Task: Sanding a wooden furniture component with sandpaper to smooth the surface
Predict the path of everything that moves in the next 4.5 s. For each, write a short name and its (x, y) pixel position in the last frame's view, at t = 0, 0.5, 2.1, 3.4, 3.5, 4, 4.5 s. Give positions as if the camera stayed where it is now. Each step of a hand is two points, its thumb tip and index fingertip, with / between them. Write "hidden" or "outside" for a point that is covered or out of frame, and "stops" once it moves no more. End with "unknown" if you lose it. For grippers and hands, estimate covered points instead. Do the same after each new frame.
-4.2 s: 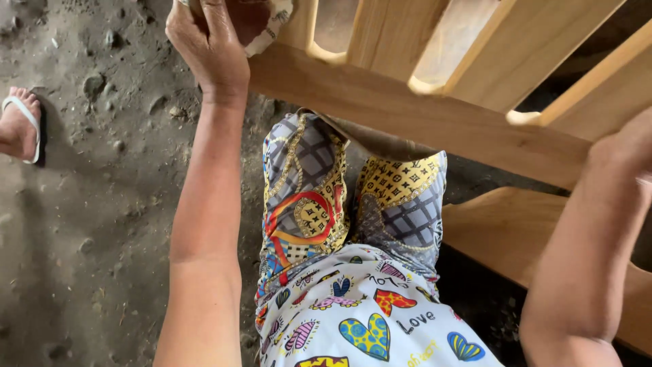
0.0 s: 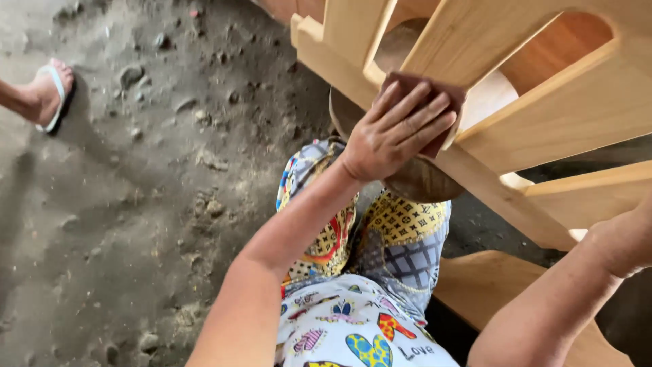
slatted wooden panel: (499, 87) (527, 63) (529, 61) (447, 114) (448, 113) (436, 118) (426, 115)
maroon sandpaper piece: (423, 110) outside (320, 19) (280, 110) (280, 107) (285, 91) (356, 150)
left hand: (426, 133)/(450, 117) outside (296, 6)/(313, 19) (255, 105)/(258, 112) (256, 104)/(260, 115) (267, 86)/(265, 93) (361, 165)/(397, 150)

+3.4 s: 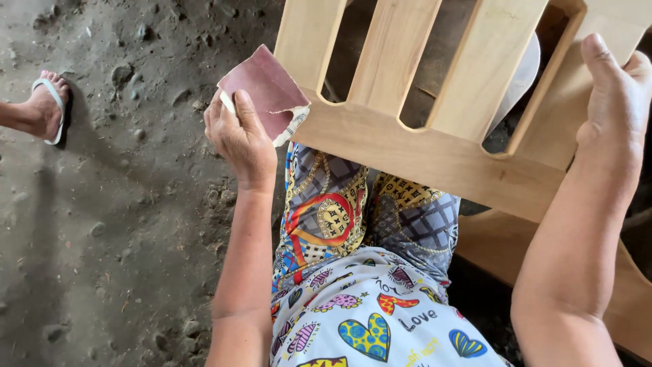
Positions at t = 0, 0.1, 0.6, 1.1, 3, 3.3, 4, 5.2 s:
slatted wooden panel: (448, 71) (449, 70) (438, 74) (427, 72) (419, 78) (420, 74) (415, 68) (427, 69)
maroon sandpaper piece: (265, 95) (264, 92) (265, 75) (350, 127) (380, 84) (404, 79) (456, 69) (471, 45)
left hand: (236, 95)/(243, 100) (237, 94)/(245, 104) (244, 73)/(244, 80) (358, 143)/(395, 121) (382, 105)/(417, 81) unknown
right hand: (593, 37)/(603, 45) (589, 40)/(599, 53) (566, 57)/(588, 94) (531, 65)/(543, 66) (517, 64)/(536, 78) (521, 63)/(533, 68) (524, 63)/(541, 74) (558, 167)/(571, 160)

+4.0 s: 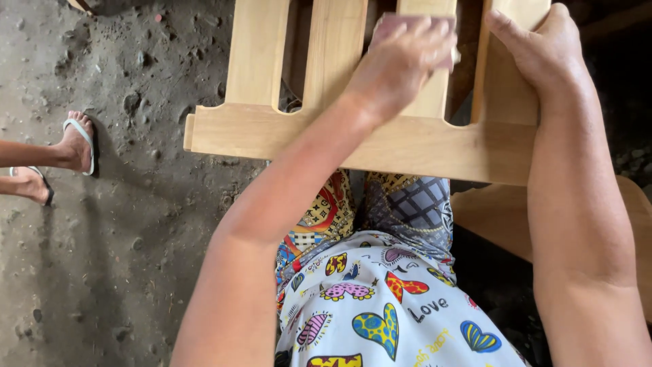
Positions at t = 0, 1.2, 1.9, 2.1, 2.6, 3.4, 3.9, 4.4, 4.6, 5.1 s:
slatted wooden panel: (379, 46) (384, 47) (385, 51) (380, 52) (358, 74) (331, 73) (329, 68) (335, 67) (333, 67) (338, 63)
maroon sandpaper piece: (413, 41) (425, 12) (453, 22) (414, 91) (488, 148) (494, 89) (483, 74) (516, 5) (499, 63) (515, 16)
left hand: (420, 59)/(452, 37) (442, 39)/(459, 27) (459, 39)/(441, 26) (432, 108)/(451, 99) (461, 171)/(472, 136) (347, 130)/(335, 99) (343, 127)/(332, 105) (338, 130)/(333, 103) stops
right hand: (492, 18)/(519, 25) (541, 130)/(556, 120) (542, 131)/(553, 122) (545, 130)/(577, 112) (494, 155)/(505, 133) (465, 101)/(474, 67) (464, 90)/(464, 64) (496, 24)/outside (484, 81)/(478, 53) (486, 37)/(501, 4)

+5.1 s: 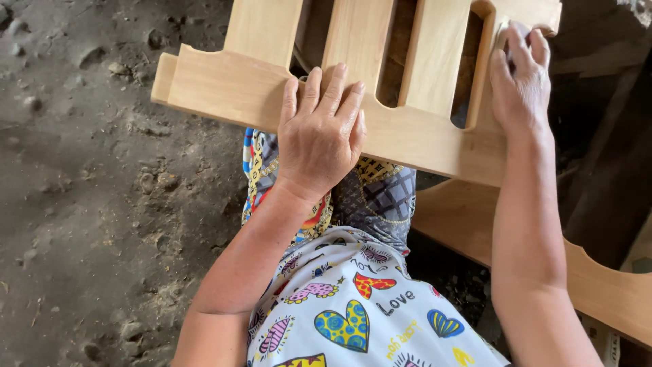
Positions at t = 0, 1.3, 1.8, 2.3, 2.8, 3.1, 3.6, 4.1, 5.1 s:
slatted wooden panel: (377, 43) (388, 48) (383, 50) (388, 51) (384, 66) (387, 67) (388, 68) (388, 50) (382, 51)
maroon sandpaper piece: (517, 46) (517, 87) (497, 91) (519, 46) (545, 150) (546, 157) (553, 156) (503, 109) (518, 44)
right hand: (495, 58)/(504, 33) (494, 99)/(507, 72) (481, 103)/(478, 92) (504, 59)/(499, 45) (563, 150)/(548, 147) (553, 159)/(536, 151) (558, 151)/(546, 155) (483, 131)/(478, 104) (506, 59)/(501, 41)

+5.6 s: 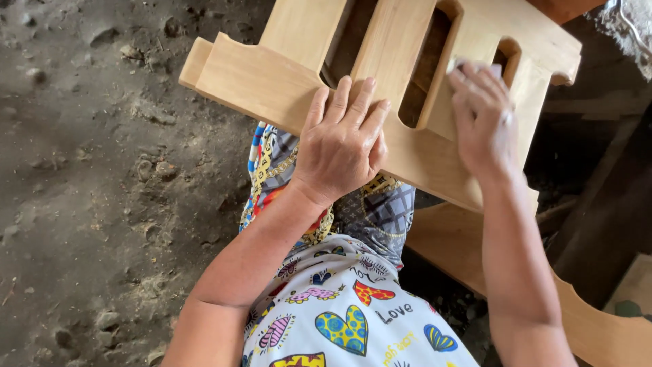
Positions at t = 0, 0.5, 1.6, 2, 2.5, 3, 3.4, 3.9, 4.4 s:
slatted wooden panel: (405, 61) (399, 61) (402, 71) (396, 68) (403, 70) (408, 72) (407, 73) (409, 75) (439, 83)
maroon sandpaper piece: (474, 80) (453, 119) (473, 81) (463, 91) (484, 49) (445, 116) (474, 42) (485, 82) (455, 135)
left hand: (379, 135)/(384, 103) (377, 132)/(383, 102) (379, 135)/(384, 103) (378, 134)/(382, 104) (379, 135)/(386, 104) (380, 133)/(386, 105) (380, 133)/(387, 103) (380, 135)/(386, 105) (451, 148)/(423, 70)
right hand: (456, 88)/(450, 74) (430, 131)/(426, 110) (449, 88)/(446, 74) (443, 105)/(439, 86) (462, 63)/(456, 46) (426, 134)/(420, 119) (455, 54)/(447, 43) (468, 93)/(458, 83) (517, 129)/(501, 95)

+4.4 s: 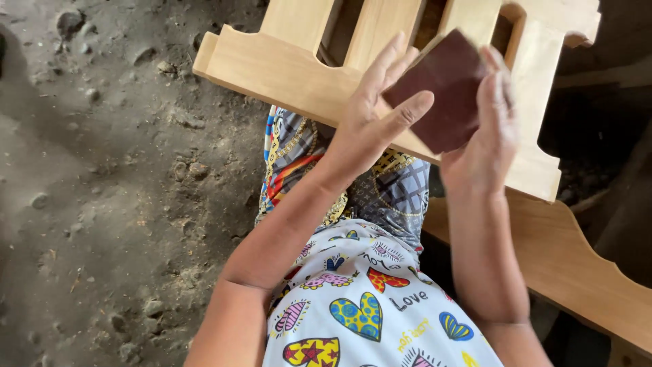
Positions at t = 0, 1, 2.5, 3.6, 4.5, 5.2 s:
slatted wooden panel: (413, 41) (453, 33) (444, 48) (420, 61) (432, 50) (406, 42)
maroon sandpaper piece: (438, 92) (373, 54) (384, 109) (269, 69) (453, 139) outside
left hand: (427, 99)/(401, 34) (381, 96)/(406, 58) (383, 125)/(411, 108) (325, 93)/(317, 66) (472, 182)/(487, 154) (289, 8)/outside
right hand: (495, 76)/(485, 50) (448, 118)/(453, 99) (447, 122)/(450, 107) (541, 146)/(547, 133) (606, 152)/(565, 127) (476, 180)/(485, 174)

